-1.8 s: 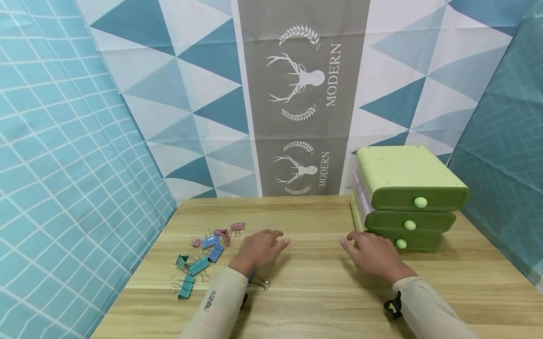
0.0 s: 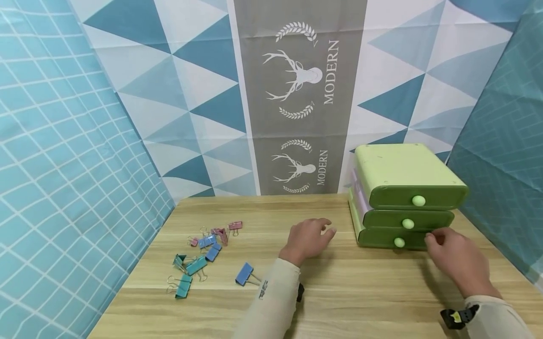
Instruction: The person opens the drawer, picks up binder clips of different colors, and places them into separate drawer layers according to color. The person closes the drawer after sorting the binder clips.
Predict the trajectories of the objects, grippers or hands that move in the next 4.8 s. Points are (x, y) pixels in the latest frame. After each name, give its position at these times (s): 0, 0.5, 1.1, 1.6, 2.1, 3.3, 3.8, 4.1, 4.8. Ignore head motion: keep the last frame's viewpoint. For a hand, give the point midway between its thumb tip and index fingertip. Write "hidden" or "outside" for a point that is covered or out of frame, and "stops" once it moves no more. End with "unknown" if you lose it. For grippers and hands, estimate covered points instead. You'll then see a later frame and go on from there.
green three-drawer organizer: (404, 195) (404, 195) (404, 194) (405, 195) (397, 195) (358, 197) (335, 197) (326, 197) (313, 194)
dark green drawer with round knob: (418, 197) (418, 197) (419, 197) (417, 197) (407, 198) (364, 199) (339, 200) (330, 198) (316, 197)
left hand: (330, 227) (350, 224) (363, 215) (369, 219) (360, 223) (320, 225) (297, 222) (289, 221) (277, 215)
right hand: (430, 237) (456, 221) (442, 220) (440, 222) (434, 223) (389, 224) (365, 223) (355, 221) (343, 216)

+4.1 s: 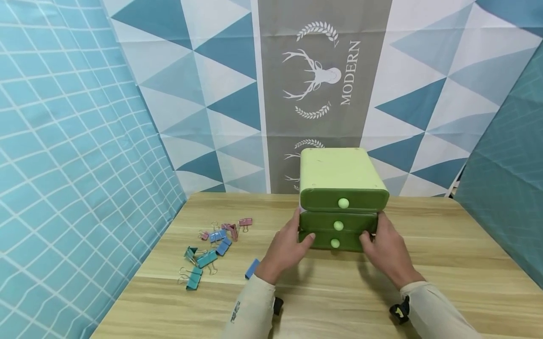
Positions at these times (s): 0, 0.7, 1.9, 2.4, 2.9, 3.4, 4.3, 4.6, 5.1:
green three-drawer organizer: (341, 197) (329, 193) (330, 184) stops
dark green drawer with round knob: (344, 199) (329, 196) (330, 195) (329, 196) (328, 195) (329, 200) (332, 211) (333, 215) (334, 218)
left hand: (301, 220) (290, 212) (294, 207) (294, 208) (293, 209) (293, 209) (287, 211) stops
right hand: (368, 223) (356, 218) (327, 204) (321, 202) (318, 204) (319, 210) (321, 231) (323, 237) (324, 245)

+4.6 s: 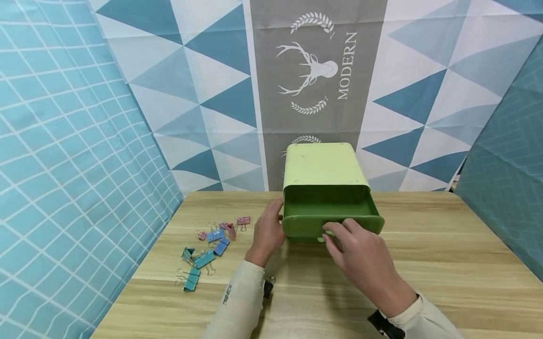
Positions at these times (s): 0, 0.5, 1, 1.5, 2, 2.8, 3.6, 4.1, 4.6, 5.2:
right hand: (321, 237) (322, 245) (323, 249) stops

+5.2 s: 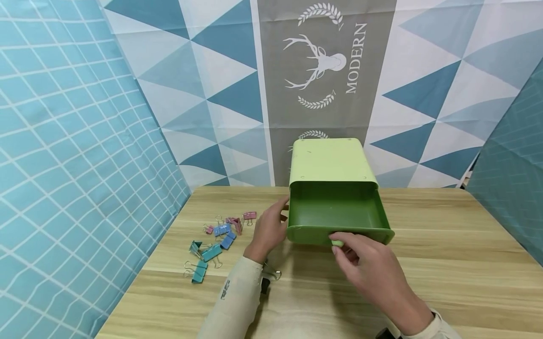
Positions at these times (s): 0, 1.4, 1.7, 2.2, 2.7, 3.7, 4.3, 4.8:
left hand: (291, 206) (287, 211) (283, 217) (271, 225) (264, 241) (260, 263) (260, 271) (257, 269)

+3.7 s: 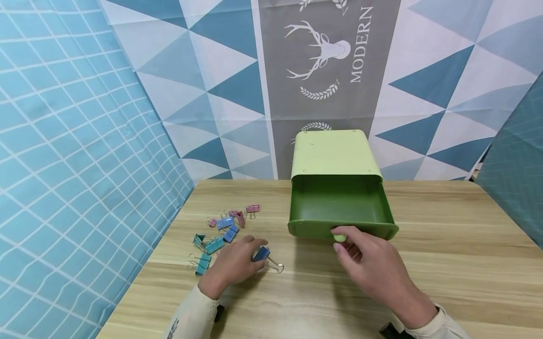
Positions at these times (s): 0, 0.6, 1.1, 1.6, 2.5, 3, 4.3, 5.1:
large blue binder clip: (261, 255) (262, 258) (261, 258) (263, 258) (257, 239) (255, 233) (312, 200) (320, 205)
left hand: (262, 256) (263, 264) (259, 262) (259, 262) (252, 243) (251, 237) (310, 204) (319, 209)

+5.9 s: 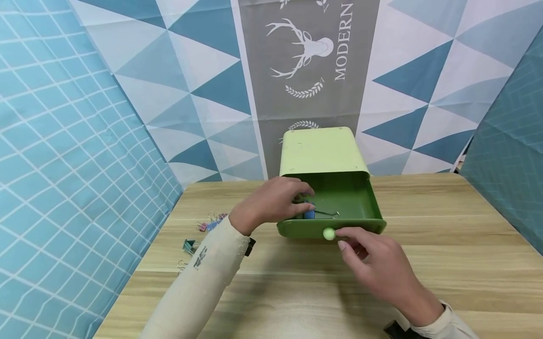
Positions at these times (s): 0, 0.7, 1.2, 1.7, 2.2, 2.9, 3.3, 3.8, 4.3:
left hand: (310, 205) (283, 190) (258, 204) (245, 237) (238, 254) (211, 255) (203, 248) (203, 230) (204, 230)
right hand: (336, 243) (375, 251) (389, 232) (382, 200) (372, 167) (353, 156) stops

